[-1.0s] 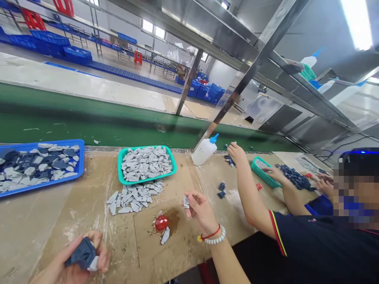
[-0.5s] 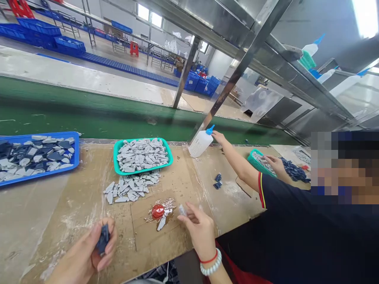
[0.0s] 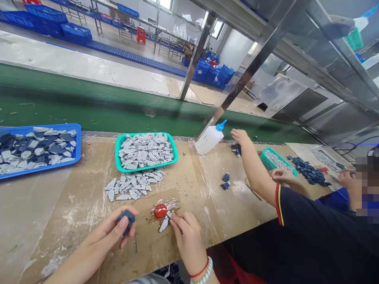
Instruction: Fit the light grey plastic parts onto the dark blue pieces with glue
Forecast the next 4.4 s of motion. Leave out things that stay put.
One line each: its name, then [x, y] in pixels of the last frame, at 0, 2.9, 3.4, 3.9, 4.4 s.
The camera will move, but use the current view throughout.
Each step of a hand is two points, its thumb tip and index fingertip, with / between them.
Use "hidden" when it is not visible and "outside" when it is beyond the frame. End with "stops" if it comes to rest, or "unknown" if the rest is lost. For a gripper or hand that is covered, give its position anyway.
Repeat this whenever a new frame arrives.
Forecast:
dark blue plastic piece: hidden hidden [144, 109] [57, 275] [102, 256]
light grey plastic part: hidden hidden [187, 175] [183, 214] [170, 216]
left hand: [129, 216]/[135, 216] [179, 131]/[180, 129] [147, 108]/[147, 109] outside/[75, 258] [101, 262]/[111, 257]
right hand: [176, 218]/[170, 216] [146, 174]/[149, 170] [189, 174]/[182, 170] [181, 217]/[179, 206] [176, 224]/[169, 218]

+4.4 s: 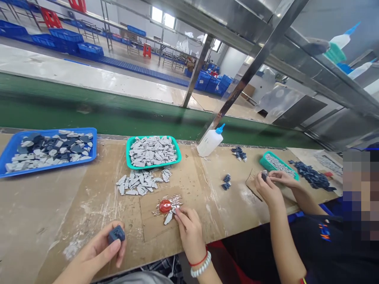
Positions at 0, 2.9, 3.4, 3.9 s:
light grey plastic part: hidden [198, 200] [181, 203] [174, 208]
left hand: [118, 238]/[123, 238] [164, 133]/[165, 131] unknown
right hand: [180, 216]/[173, 210] [194, 202]/[192, 195] [186, 206]/[180, 203] [179, 213]/[173, 211]

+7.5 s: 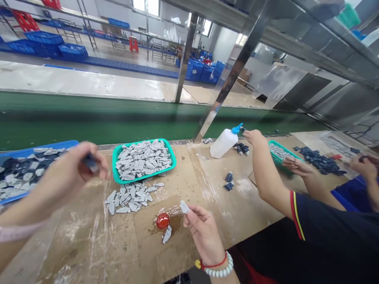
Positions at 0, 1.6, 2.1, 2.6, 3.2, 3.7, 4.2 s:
dark blue plastic piece: [229, 177] [229, 177] [229, 177] [229, 177] [229, 169] [95, 236] [127, 236]
light grey plastic part: hidden hidden [172, 191] [199, 191] [206, 200] [176, 224] [180, 217]
right hand: [187, 214]/[185, 210] [159, 191]/[152, 188] [169, 196]/[169, 188] [203, 197]/[196, 195] [209, 205]/[204, 197] [180, 231]/[175, 227] [182, 221]/[180, 217]

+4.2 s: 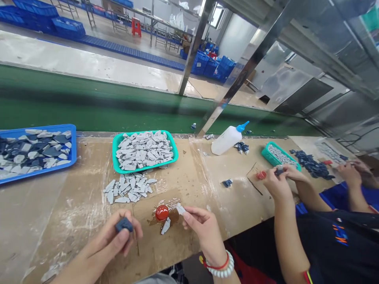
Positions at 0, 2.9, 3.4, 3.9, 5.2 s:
dark blue plastic piece: [194, 126] [154, 117] [128, 158] [83, 232] hidden
light grey plastic part: hidden [178, 213] [176, 214] [166, 216] hidden
left hand: [137, 221]/[139, 224] [153, 120]/[148, 118] unknown
right hand: [182, 213]/[180, 210] [183, 219]/[178, 216] [182, 219]/[177, 217] [168, 219]/[165, 215] [165, 175]/[160, 173]

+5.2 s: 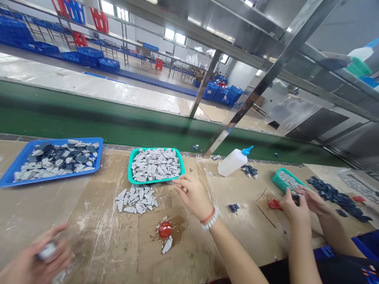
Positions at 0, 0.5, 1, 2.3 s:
light grey plastic part: hidden hidden [179, 187] [183, 214]
right hand: [174, 188]/[169, 185] [156, 173]/[157, 170] [174, 189]/[176, 186] [187, 219]/[185, 214]

